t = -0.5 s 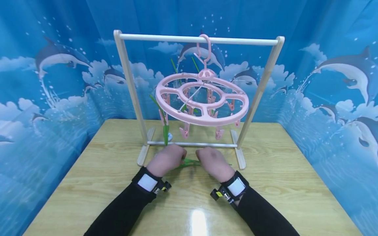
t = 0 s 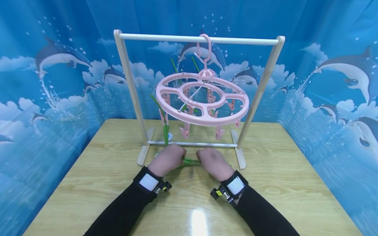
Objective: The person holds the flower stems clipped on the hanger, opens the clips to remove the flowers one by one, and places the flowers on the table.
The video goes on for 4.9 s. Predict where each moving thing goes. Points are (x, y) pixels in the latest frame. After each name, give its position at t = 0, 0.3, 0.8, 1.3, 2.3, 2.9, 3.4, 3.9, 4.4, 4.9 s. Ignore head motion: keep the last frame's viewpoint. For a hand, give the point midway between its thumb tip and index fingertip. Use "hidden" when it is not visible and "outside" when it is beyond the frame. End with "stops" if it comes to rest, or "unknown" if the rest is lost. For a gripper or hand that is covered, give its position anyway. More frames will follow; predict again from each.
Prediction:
left hand: (183, 163) (183, 164) (183, 166) (183, 168) (183, 169) (185, 165) (193, 159) (194, 155) (180, 127) (178, 119)
right hand: (199, 160) (200, 162) (202, 163) (202, 165) (202, 168) (195, 165) (190, 161) (192, 153) (206, 133) (207, 128)

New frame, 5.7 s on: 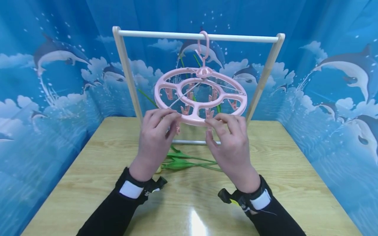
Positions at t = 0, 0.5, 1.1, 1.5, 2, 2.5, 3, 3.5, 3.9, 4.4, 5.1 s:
left hand: (179, 119) (183, 122) (187, 125) (180, 122) (174, 116) (176, 116) (179, 118) (183, 120) (170, 119) (167, 115) (176, 117)
right hand: (207, 125) (206, 124) (209, 121) (215, 118) (215, 119) (214, 119) (210, 122) (208, 121) (212, 119) stops

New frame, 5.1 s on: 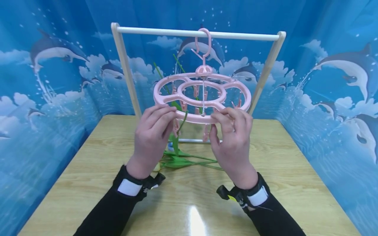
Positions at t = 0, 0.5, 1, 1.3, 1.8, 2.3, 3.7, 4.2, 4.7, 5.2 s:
pink round clip hanger: (202, 95) (197, 95) (193, 93) (193, 93) (195, 94) stops
left hand: (176, 116) (178, 119) (175, 116) (169, 113) (177, 117) (179, 119) (183, 121) (173, 115) (175, 117) (180, 121)

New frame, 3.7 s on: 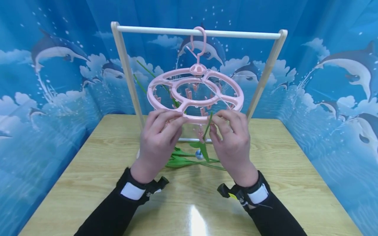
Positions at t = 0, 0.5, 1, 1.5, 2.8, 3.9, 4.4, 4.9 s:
light blue tulip with green stem: (203, 140) (203, 140) (203, 140) (203, 140) (198, 137) (193, 132) (192, 135) (192, 136)
left hand: (183, 120) (173, 115) (175, 116) (180, 120) (199, 140) (191, 135) (191, 137) (193, 138)
right hand: (212, 120) (211, 121) (214, 119) (214, 118) (211, 118) (227, 121) (204, 128) (205, 131)

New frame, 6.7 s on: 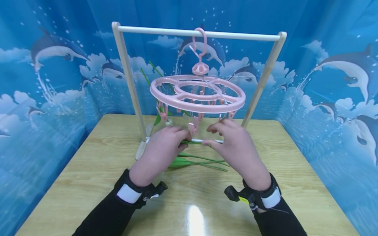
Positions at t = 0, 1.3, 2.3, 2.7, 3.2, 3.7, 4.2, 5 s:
right hand: (204, 138) (209, 143) (205, 144) (205, 145) (204, 146) (203, 147) (202, 148) (201, 150)

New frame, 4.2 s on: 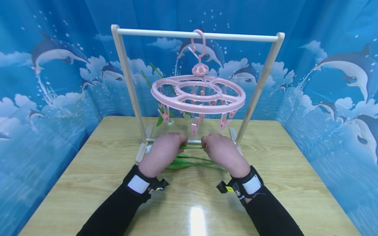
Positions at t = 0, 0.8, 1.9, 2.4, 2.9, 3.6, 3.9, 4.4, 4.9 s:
light blue tulip with green stem: (191, 147) (191, 150) (191, 153) (191, 155) stops
left hand: (184, 149) (184, 152) (183, 154) (183, 156) (183, 157) (182, 160) stops
right hand: (202, 149) (201, 151) (202, 154) (202, 155) (202, 156) (202, 158) stops

